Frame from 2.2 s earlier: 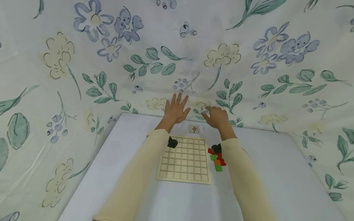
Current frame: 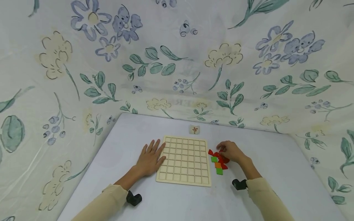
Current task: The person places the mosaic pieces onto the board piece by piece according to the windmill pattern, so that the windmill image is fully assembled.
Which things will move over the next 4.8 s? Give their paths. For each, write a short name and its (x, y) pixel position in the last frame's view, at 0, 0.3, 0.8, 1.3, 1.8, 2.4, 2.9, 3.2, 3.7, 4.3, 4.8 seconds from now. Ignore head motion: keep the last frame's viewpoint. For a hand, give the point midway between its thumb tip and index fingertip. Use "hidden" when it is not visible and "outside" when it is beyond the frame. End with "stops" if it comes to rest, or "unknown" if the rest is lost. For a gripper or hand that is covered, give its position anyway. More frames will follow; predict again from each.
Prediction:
red quarter-circle mosaic piece: (220, 150) (218, 146) (206, 143) (189, 144) (185, 145) stops
right hand: (214, 152) (213, 148) (202, 144) (185, 144) (182, 144) (179, 146) (181, 148) (182, 148) (183, 144) (181, 148) (180, 147)

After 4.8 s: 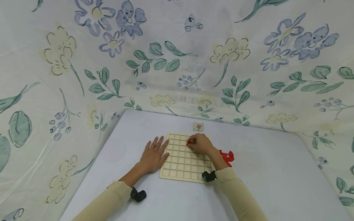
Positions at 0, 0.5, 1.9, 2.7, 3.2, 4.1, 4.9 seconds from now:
red quarter-circle mosaic piece: (225, 155) hidden (225, 157) (204, 145) (190, 147) stops
right hand: (183, 144) (197, 144) (221, 158) (200, 145) (187, 148) (186, 147) (184, 149)

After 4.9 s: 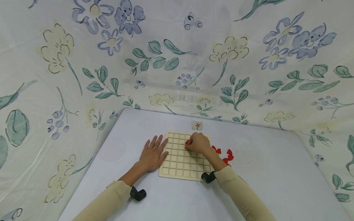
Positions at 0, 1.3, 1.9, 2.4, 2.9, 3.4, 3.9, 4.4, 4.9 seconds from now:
red quarter-circle mosaic piece: (230, 152) (230, 152) (230, 152) (231, 152) (233, 152) (234, 150) (228, 147) (219, 144) (208, 143)
right hand: (184, 148) (192, 147) (209, 151) (222, 153) (228, 153) (227, 153) (223, 148) (214, 144) (204, 143)

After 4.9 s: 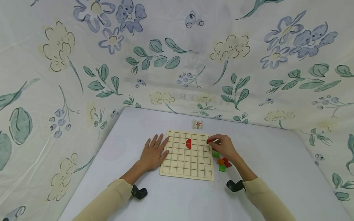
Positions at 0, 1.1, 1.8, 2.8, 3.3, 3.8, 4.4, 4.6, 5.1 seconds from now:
red quarter-circle mosaic piece: (209, 142) (194, 146) stops
right hand: (205, 142) (191, 145) (191, 146) (204, 148) (215, 151) (224, 154) (233, 161) (235, 163) (233, 161)

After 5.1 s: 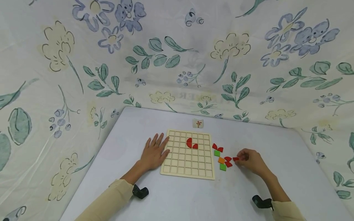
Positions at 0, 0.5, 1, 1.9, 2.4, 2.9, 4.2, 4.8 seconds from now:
red quarter-circle mosaic piece: (236, 159) (230, 148) (225, 144) (207, 140) (202, 145) stops
right hand: (233, 160) (226, 148) (219, 144) (201, 141) (198, 144) (197, 146) (212, 147) (219, 148)

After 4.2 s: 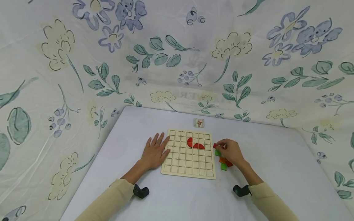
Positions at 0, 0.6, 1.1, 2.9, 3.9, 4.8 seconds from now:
red quarter-circle mosaic piece: (221, 149) (221, 149) (221, 149) (208, 144) (193, 149) (188, 151)
right hand: (213, 147) (220, 148) (218, 150) (205, 144) (190, 148) (184, 151)

